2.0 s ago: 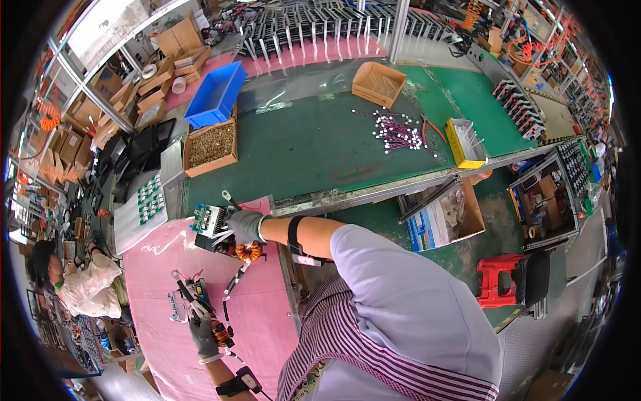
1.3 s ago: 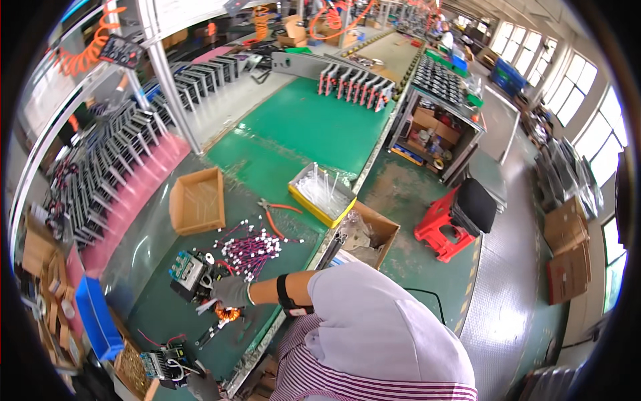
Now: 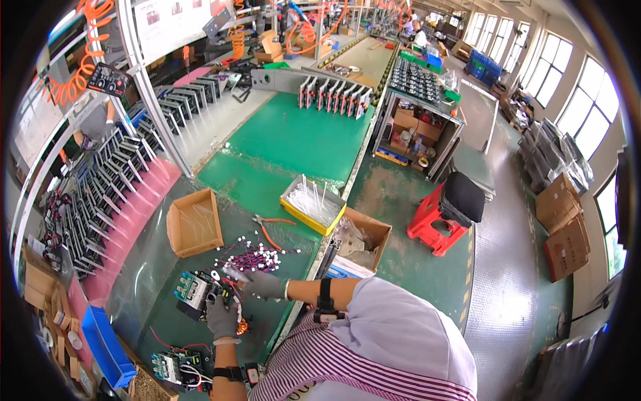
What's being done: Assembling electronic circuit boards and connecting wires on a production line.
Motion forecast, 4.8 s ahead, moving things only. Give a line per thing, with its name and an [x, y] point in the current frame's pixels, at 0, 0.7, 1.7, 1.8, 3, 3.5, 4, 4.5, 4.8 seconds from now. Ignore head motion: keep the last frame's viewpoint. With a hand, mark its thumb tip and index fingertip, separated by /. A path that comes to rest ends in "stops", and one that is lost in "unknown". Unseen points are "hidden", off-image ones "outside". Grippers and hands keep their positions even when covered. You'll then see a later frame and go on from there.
left hand: [235, 306]/[223, 301] [221, 312]/[217, 306] stops
right hand: [241, 289]/[244, 286] [312, 201]/[313, 199] [314, 199]/[316, 201] [314, 198]/[316, 200] [314, 203]/[311, 199] [315, 200]/[315, 198] [313, 200]/[311, 196] [317, 198]/[315, 196] [316, 191]/[318, 191]

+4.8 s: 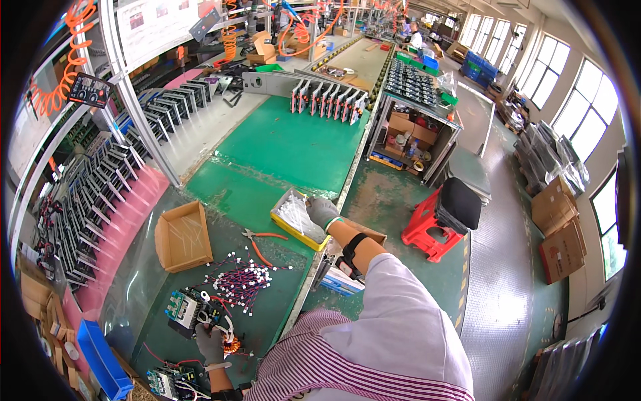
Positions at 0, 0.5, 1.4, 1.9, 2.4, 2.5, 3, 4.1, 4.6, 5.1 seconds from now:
white cable tie: hidden hidden hidden hidden [296, 236] [295, 236] [277, 267] [253, 327] [231, 320] [219, 321]
right hand: [308, 204]/[310, 203] [300, 210]/[300, 209] [295, 217]/[293, 217] [290, 220]/[287, 218] [288, 225]/[284, 223] [288, 225]/[284, 223] [262, 258]/[265, 258] [240, 323]/[240, 319] [236, 323]/[236, 320] [225, 323]/[225, 320]

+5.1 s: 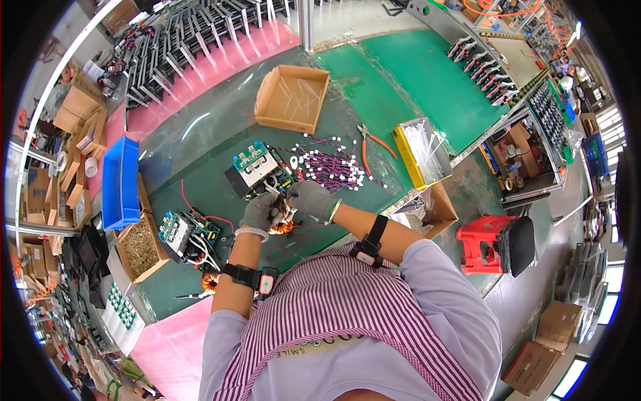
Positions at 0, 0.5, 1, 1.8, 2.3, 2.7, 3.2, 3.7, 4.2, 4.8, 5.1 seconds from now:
left hand: [273, 193]/[278, 199] [265, 194]/[267, 193] [271, 196]/[270, 193] [275, 197]/[275, 194] [278, 201]/[276, 194] [269, 200]/[267, 194] [273, 199]/[268, 194] [267, 203]/[263, 199] [276, 201]/[273, 192] [282, 200]/[277, 196] [284, 200]/[279, 195]
right hand: [290, 202]/[290, 198] [293, 199]/[282, 196] [288, 198]/[283, 199] [285, 200]/[285, 202] [284, 203]/[284, 203] [276, 199]/[275, 198] [273, 197]/[275, 196] [275, 190]/[275, 185] [275, 197]/[275, 193] [286, 193]/[285, 186] [289, 188]/[283, 188]

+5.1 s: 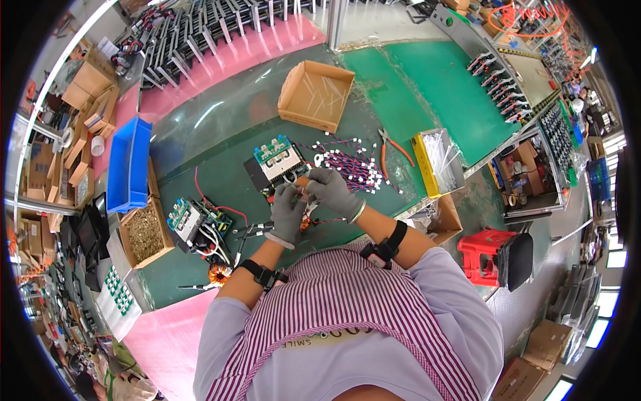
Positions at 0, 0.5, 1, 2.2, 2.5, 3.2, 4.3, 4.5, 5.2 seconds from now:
left hand: [302, 197]/[297, 191] [295, 200]/[289, 176] [324, 215]/[327, 205] [361, 219]/[360, 199] [272, 247]/[264, 241] [201, 253]/[198, 252] [235, 260]/[226, 252] [234, 266]/[228, 257] [228, 252]/[222, 246]
right hand: [310, 186]/[303, 185] [324, 197]/[306, 177] [347, 232]/[331, 213] [425, 171]/[423, 165] [432, 163]/[434, 162] [428, 178]/[429, 163] [276, 267]/[279, 267] [275, 264]/[276, 263] [260, 267]/[264, 261]

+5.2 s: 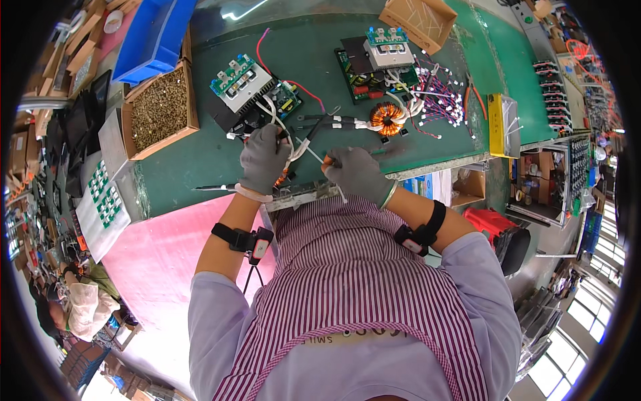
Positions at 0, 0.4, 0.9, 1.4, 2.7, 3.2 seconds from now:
white cable tie: [322, 160] [314, 155] [302, 145] [297, 141] [284, 141] [283, 141]
left hand: [284, 142]/[278, 133] [282, 139]/[275, 131] [281, 129]/[277, 128] [284, 131]/[288, 137] [272, 141]/[275, 134] [273, 142]/[276, 131]
right hand: [328, 168]/[331, 162] [317, 160]/[322, 155] [307, 151]/[309, 146] [305, 149]/[307, 150] [293, 147]/[288, 142] [292, 146]/[288, 143]

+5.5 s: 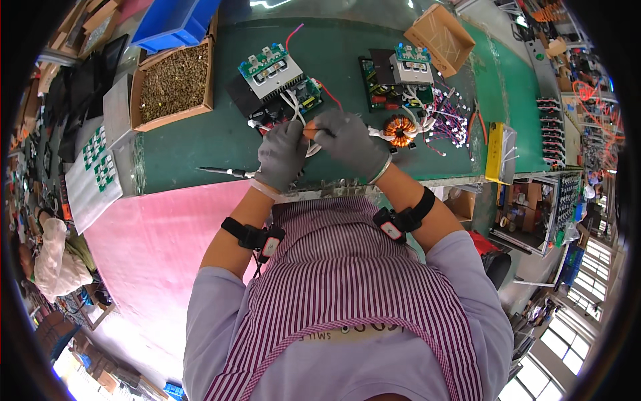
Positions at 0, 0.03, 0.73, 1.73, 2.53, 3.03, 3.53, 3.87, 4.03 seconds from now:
orange-handled cutting pliers: [478, 119] [478, 119] [478, 119] [481, 118] [506, 122] [455, 116] [452, 114] [364, 118] [340, 117]
white cable tie: hidden hidden hidden hidden [397, 95] [418, 100] [400, 82] hidden hidden
white cable tie: [306, 130] [304, 132] [299, 122] hidden hidden hidden hidden hidden [290, 129]
left hand: [302, 140]/[299, 130] [301, 141]/[298, 131] [304, 139]/[303, 128] [392, 133]/[395, 117] [406, 105]/[403, 103] [421, 102]/[415, 99] [397, 85]/[402, 83] [282, 154]/[278, 144] [295, 136]/[292, 135]
right hand: [314, 133]/[317, 126] [309, 138]/[311, 130] [304, 128]/[306, 121] [472, 123]/[484, 120] [498, 118]/[481, 109] [446, 124]/[441, 109] [444, 127]/[440, 115] [365, 122]/[352, 106] [343, 122]/[329, 109]

